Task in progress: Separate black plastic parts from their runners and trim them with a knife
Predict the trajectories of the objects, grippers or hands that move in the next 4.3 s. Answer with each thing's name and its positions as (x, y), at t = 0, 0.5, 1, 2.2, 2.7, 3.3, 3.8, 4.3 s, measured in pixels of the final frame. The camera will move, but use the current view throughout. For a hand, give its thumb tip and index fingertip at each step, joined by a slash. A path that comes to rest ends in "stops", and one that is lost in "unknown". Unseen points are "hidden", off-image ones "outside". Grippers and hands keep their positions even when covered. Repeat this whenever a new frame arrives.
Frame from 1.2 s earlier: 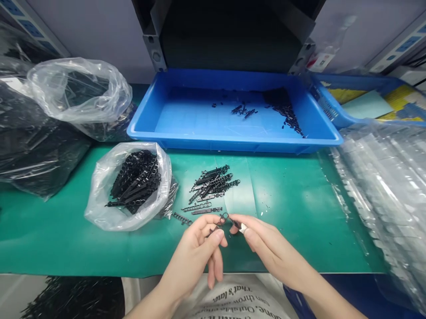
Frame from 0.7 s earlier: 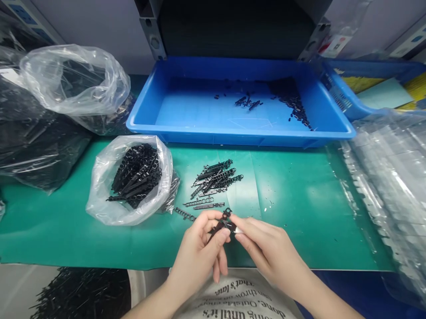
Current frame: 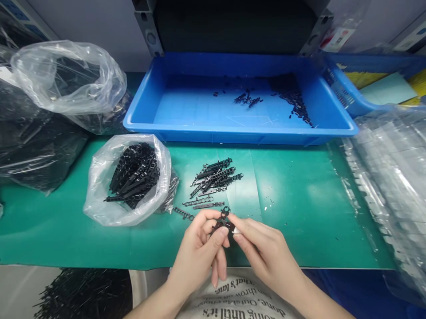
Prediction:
small white-handled knife: (236, 231) (233, 230) (244, 218) (252, 209) (236, 228) (232, 228) (241, 169) (249, 204)
black plastic runner with parts: (222, 223) (221, 222) (216, 220) (213, 224) (210, 222) (207, 223) (202, 228) (212, 227)
black plastic runner with parts: hidden hidden hidden (228, 218) (225, 221) (222, 220) (206, 224) hidden
black plastic runner with parts: hidden hidden hidden hidden hidden hidden (225, 172) (226, 217)
small black plastic piece: hidden hidden (235, 212) (173, 96) stops
left hand: (227, 223)/(223, 219) (226, 222)/(223, 219) (223, 221)/(220, 222) (225, 225)/(227, 226) (222, 222)/(224, 233) (223, 219)/(219, 227) (216, 221)/(214, 228) (224, 222)/(227, 214)
right hand: (237, 233)/(223, 215) (235, 234)/(221, 215) (242, 217)/(234, 200) (241, 213)/(236, 217) (237, 231)/(223, 217) (233, 232)/(221, 215) (236, 173)/(230, 165) (231, 205)/(241, 218)

